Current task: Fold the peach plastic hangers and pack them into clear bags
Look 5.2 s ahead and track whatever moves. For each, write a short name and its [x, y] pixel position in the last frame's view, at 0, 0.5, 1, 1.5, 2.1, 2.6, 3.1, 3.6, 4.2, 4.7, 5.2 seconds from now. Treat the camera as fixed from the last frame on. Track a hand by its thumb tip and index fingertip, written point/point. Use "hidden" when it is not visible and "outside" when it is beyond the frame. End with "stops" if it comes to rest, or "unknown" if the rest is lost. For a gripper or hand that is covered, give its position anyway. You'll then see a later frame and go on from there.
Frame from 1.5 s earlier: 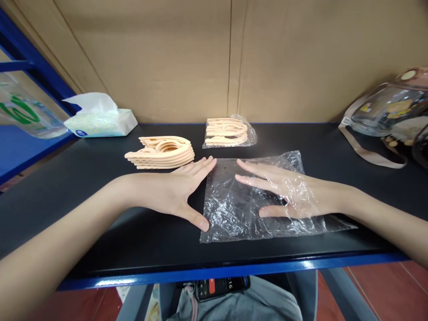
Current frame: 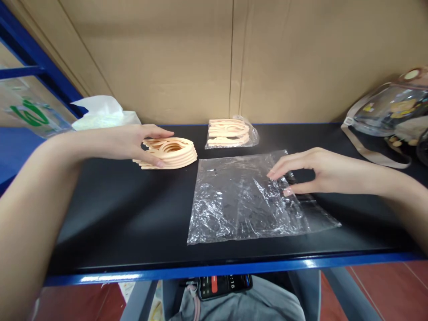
clear plastic bag: [247, 198] [242, 199] [242, 199] [255, 214] [251, 195] [251, 195] [251, 195] [246, 188] [249, 190] [248, 190] [245, 189]
peach folding hanger: [167, 148] [197, 146] [251, 179] [260, 188] [253, 172] [253, 175] [256, 180] [312, 150] [273, 169] [261, 170] [238, 172]
left hand: [170, 157]/[171, 134] [202, 167]/[206, 132] [248, 204]/[255, 152] [257, 233]/[255, 157] [237, 188]/[244, 157] [234, 189]/[244, 156] [238, 196]/[248, 158] [234, 190]/[230, 149] [237, 195]/[232, 157] [237, 193]/[233, 155] [235, 194]/[233, 153]
right hand: [284, 195]/[272, 186] [277, 174]/[268, 163] [264, 176]/[256, 154] [266, 164]/[261, 149] [267, 161]/[262, 149] [267, 164]/[260, 152] [260, 208]/[246, 156] [311, 165]/[296, 125] [276, 189]/[262, 139] [285, 182]/[271, 137] [263, 177]/[255, 140]

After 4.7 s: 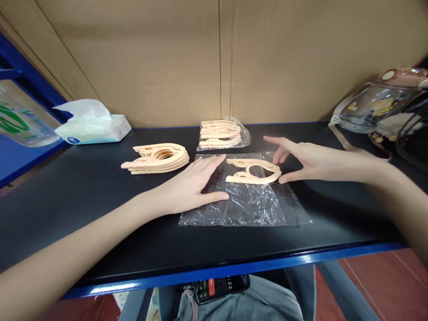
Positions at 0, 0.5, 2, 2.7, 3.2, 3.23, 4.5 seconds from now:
peach folding hanger: [253, 171] [230, 173] [224, 165] stops
peach folding hanger: [157, 155] [157, 155] [158, 155] [230, 186] [236, 178] [236, 177] [294, 154]
left hand: [229, 195]/[225, 156] [227, 196]/[225, 155] [163, 168]/[166, 136] [234, 201]/[242, 162] [236, 203]/[240, 157] [235, 203]/[239, 156] [218, 188]/[218, 190]
right hand: [276, 181]/[261, 138] [255, 177]/[245, 141] [259, 170]/[248, 147] [255, 179]/[246, 155] [258, 174]/[246, 147] [259, 173]/[247, 146] [292, 166]/[278, 124]

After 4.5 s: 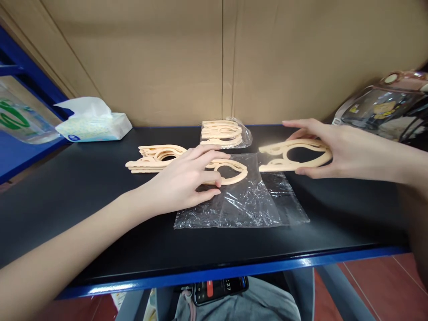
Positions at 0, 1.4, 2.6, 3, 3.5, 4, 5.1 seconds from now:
peach folding hanger: [296, 156] [244, 197] [223, 196] stops
peach folding hanger: [158, 156] [158, 156] [158, 156] [158, 156] [160, 157] [186, 148] [243, 165]
left hand: [219, 188]/[218, 190] [224, 223]/[230, 169] [226, 224]/[234, 170] [234, 224]/[232, 169] [181, 166]/[180, 139] [206, 167]/[204, 136] [229, 184]/[232, 149]
right hand: [294, 168]/[281, 126] [269, 213]/[244, 164] [252, 202]/[238, 167] [263, 167]/[252, 148] [263, 167]/[254, 146] [264, 159]/[258, 145] [259, 177]/[255, 141]

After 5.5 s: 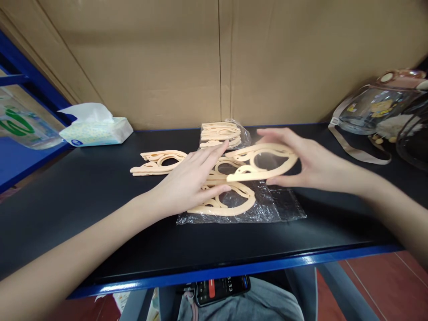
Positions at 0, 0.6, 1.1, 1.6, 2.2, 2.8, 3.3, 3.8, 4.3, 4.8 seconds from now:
peach folding hanger: [263, 163] [280, 169] [246, 173] [231, 170] [224, 171] [224, 170] [224, 170] [222, 164] stops
peach folding hanger: [160, 161] [160, 161] [160, 161] [160, 161] [160, 161] [160, 161] [160, 161] [162, 162] [183, 148] [236, 179]
left hand: [232, 186]/[230, 144] [219, 181]/[217, 152] [224, 187]/[221, 151] [222, 187]/[220, 150] [222, 187]/[221, 149] [222, 186]/[221, 150] [217, 182]/[217, 143] [163, 171]/[170, 144] [191, 167]/[192, 135] [234, 202]/[241, 154]
right hand: [267, 183]/[256, 134] [286, 183]/[266, 146] [260, 191]/[246, 151] [253, 180]/[242, 149] [244, 179]/[237, 151] [244, 179]/[238, 155] [247, 179]/[240, 152] [266, 195]/[249, 153] [266, 166]/[254, 141] [258, 172]/[249, 149]

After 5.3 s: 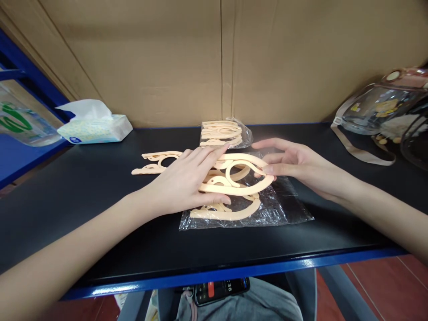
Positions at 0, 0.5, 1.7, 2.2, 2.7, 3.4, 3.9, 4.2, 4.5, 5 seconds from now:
clear plastic bag: [238, 194] [238, 194] [238, 185] stops
peach folding hanger: [237, 175] [235, 175] [289, 177] [249, 192] [242, 192] [239, 193] [227, 193] [223, 193] stops
left hand: [232, 201]/[231, 146] [231, 198]/[230, 155] [217, 214]/[224, 163] unknown
right hand: [260, 171]/[249, 148] [257, 190]/[246, 146] [303, 193]/[271, 150] [275, 211]/[245, 161] [270, 201]/[244, 158] [272, 199]/[245, 163] [261, 197]/[238, 172] [256, 200]/[235, 170] [254, 198]/[234, 171] [248, 210]/[230, 165]

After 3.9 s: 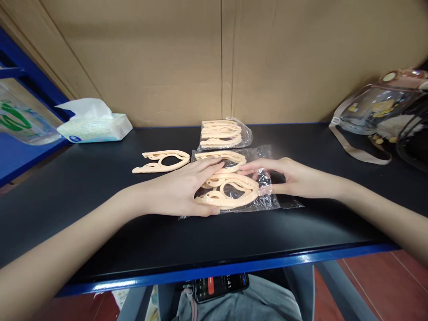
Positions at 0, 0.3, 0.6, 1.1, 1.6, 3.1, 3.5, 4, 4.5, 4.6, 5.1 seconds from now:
clear plastic bag: [237, 182] [237, 182] [237, 181] [237, 182] [236, 182] [235, 182] [235, 181] [234, 180] [233, 182] [232, 182] [231, 195]
peach folding hanger: [227, 191] [223, 190] [222, 190] [222, 190] [221, 190] [220, 191] [220, 191] stops
peach folding hanger: [162, 161] [162, 161] [162, 161] [162, 161] [162, 161] [162, 161] [162, 161] [162, 162] [163, 162] [162, 163] [165, 138]
left hand: [219, 211]/[223, 162] [220, 211]/[225, 162] [220, 212]/[225, 163] [221, 212]/[225, 162] [222, 212]/[227, 162] [204, 208]/[213, 156] [203, 207]/[216, 162] [186, 196]/[197, 147] [164, 170]/[167, 148] [165, 169]/[164, 151] [173, 150]/[164, 130]
right hand: [260, 194]/[238, 170] [256, 197]/[235, 168] [254, 195]/[234, 170] [247, 208]/[229, 164] [250, 202]/[228, 175] [251, 198]/[233, 166] [250, 196]/[233, 168] [254, 190]/[237, 163] [257, 192]/[242, 155] [258, 194]/[242, 154] [261, 184]/[241, 154]

